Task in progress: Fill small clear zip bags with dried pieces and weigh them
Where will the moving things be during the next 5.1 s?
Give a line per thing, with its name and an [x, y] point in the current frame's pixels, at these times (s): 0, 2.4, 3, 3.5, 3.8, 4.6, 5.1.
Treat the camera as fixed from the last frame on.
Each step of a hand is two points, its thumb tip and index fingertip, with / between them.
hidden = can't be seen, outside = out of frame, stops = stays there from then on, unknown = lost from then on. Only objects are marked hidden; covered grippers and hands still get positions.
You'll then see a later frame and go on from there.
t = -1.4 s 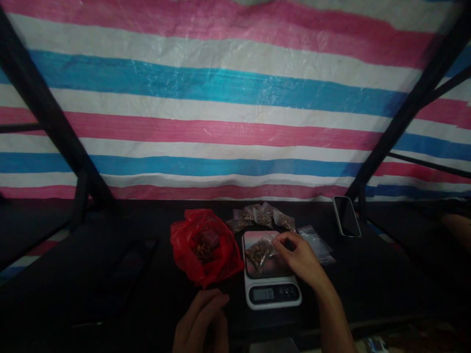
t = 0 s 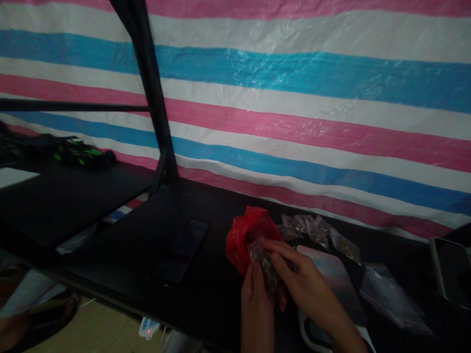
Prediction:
small clear zip bag: [265, 265] [324, 284] [232, 266] [229, 256] [224, 253] [241, 260] [238, 261]
small clear plastic scoop cup: [264, 240] [264, 240] [258, 239] [265, 245] [257, 250] [256, 246] [249, 249]
right hand: [267, 253]/[256, 247] [343, 262]/[340, 268] [262, 234]/[262, 235] [268, 251]/[259, 238] [265, 256]/[249, 244] [269, 247]/[245, 239] [267, 257]/[235, 249]

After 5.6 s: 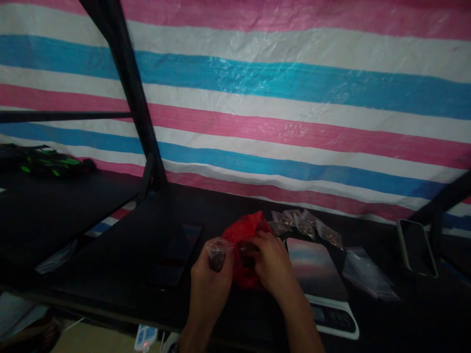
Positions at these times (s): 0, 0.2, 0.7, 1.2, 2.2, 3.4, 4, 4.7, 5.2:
small clear zip bag: [217, 254] [213, 253] [214, 253] [221, 257] [231, 258] [304, 268] [309, 264] stops
left hand: [231, 247]/[226, 243] [228, 246]/[223, 242] [230, 246]/[225, 244] [233, 249]/[229, 247] [240, 255]/[241, 249] [277, 267]/[264, 246] [257, 257]/[255, 251] [250, 257]/[247, 254] [266, 260]/[265, 251]
right hand: [257, 252]/[241, 243] [251, 250]/[237, 239] [250, 252]/[235, 242] [261, 245]/[249, 233] [255, 244]/[238, 238] [312, 254]/[315, 258] [345, 240]/[335, 243] [331, 244]/[324, 248] [327, 247]/[325, 252]

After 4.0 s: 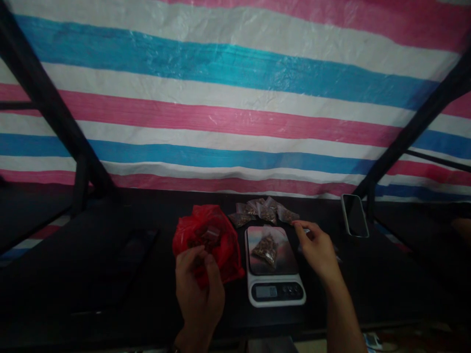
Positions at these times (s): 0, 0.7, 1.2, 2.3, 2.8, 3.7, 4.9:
small clear zip bag: [265, 249] [265, 249] [265, 252] [215, 245] [267, 256] [270, 257] [216, 252]
left hand: [208, 255]/[204, 249] [200, 256]/[196, 254] [216, 255]/[213, 247] [216, 253]/[211, 237] [222, 259]/[214, 239] [213, 278]/[220, 267] [213, 252]/[214, 249]
right hand: [294, 221]/[290, 225] [283, 228]/[280, 232] [278, 231]/[277, 236] [218, 229]/[220, 222] [270, 233]/[275, 240] [279, 232]/[276, 233] [214, 241]/[210, 240]

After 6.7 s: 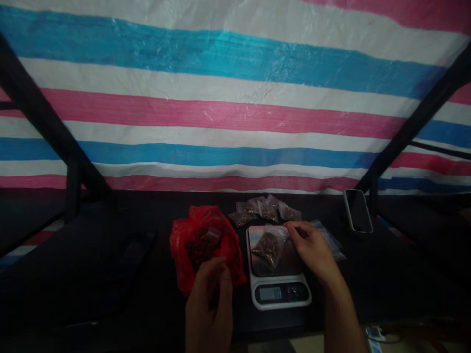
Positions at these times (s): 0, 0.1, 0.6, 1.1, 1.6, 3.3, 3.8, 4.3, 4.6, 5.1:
small clear zip bag: [269, 248] [269, 248] [267, 250] [238, 266] [213, 266] hidden hidden hidden hidden hidden
small clear zip bag: hidden hidden hidden hidden hidden [313, 237] [319, 238] [265, 249] [227, 288] [176, 295]
left hand: [224, 270]/[222, 262] [223, 270]/[220, 261] [222, 268]/[217, 261] [233, 268]/[228, 252] [207, 252]/[215, 255] [189, 271]/[190, 261] unknown
right hand: [286, 223]/[281, 228] [285, 223]/[280, 228] [280, 230]/[277, 232] [244, 252]/[245, 243] [217, 249]/[228, 240] [314, 232]/[313, 230] [311, 248]/[308, 249] [261, 243]/[261, 249] [235, 290]/[226, 286] [215, 235]/[214, 248]

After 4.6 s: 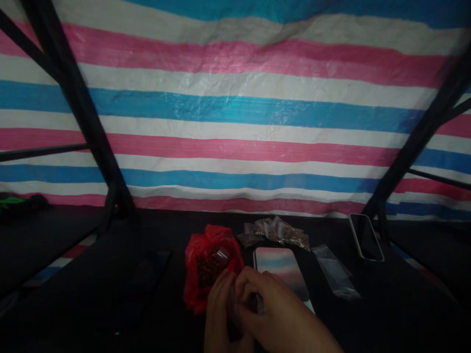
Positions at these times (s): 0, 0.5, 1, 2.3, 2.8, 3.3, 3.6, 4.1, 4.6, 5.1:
small clear zip bag: [237, 306] [193, 309] [189, 298] [170, 291] [170, 291] [208, 287] [215, 286] [211, 282] [176, 288] [178, 283]
small clear plastic scoop cup: [221, 257] [221, 257] [225, 262] [213, 283] [212, 273] [218, 272] [221, 270] [217, 262] [228, 265] [227, 258]
red plastic bag of dried pieces: [212, 266] [212, 266] [212, 266] [215, 283] [212, 284] [209, 279] stops
left hand: [241, 305]/[231, 278] [207, 287]/[197, 280] [195, 282]/[188, 281] [192, 279]/[178, 280] [190, 275]/[177, 278] [204, 279]/[207, 266] [213, 282]/[214, 265] [217, 277]/[209, 257] [191, 272]/[173, 264] [190, 265]/[183, 263]
right hand: [244, 307]/[237, 302] [227, 254]/[227, 265] [224, 267]/[218, 260] [217, 270]/[221, 259] [212, 271]/[212, 266] [221, 266]/[220, 260] [221, 279]/[216, 263] [222, 273]/[215, 249] [229, 270]/[225, 261] [229, 262]/[226, 255]

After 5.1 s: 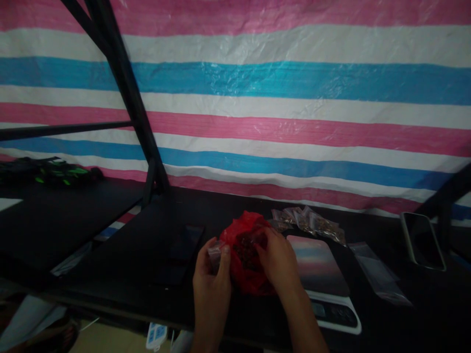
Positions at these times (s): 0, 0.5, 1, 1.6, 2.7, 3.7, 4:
small clear zip bag: [216, 256] [210, 255] [216, 257] [216, 260] [213, 257] [221, 265] [233, 259]
small clear plastic scoop cup: [257, 240] [252, 255] [251, 252] [248, 247] [243, 247] [249, 244] [248, 239]
red plastic bag of dried pieces: [247, 253] [249, 260] [252, 261] [244, 248] [237, 246] [245, 257] [245, 257]
left hand: [228, 241]/[217, 239] [213, 241]/[210, 238] [211, 240]/[212, 237] [225, 247]/[222, 246] [204, 241]/[213, 239] [235, 255]/[217, 242] [244, 255]/[229, 238]
right hand: [259, 244]/[256, 237] [254, 252]/[253, 248] [251, 258]/[245, 255] [256, 258]/[249, 252] [246, 256]/[243, 248] [252, 244]/[251, 242] [255, 245]/[251, 237]

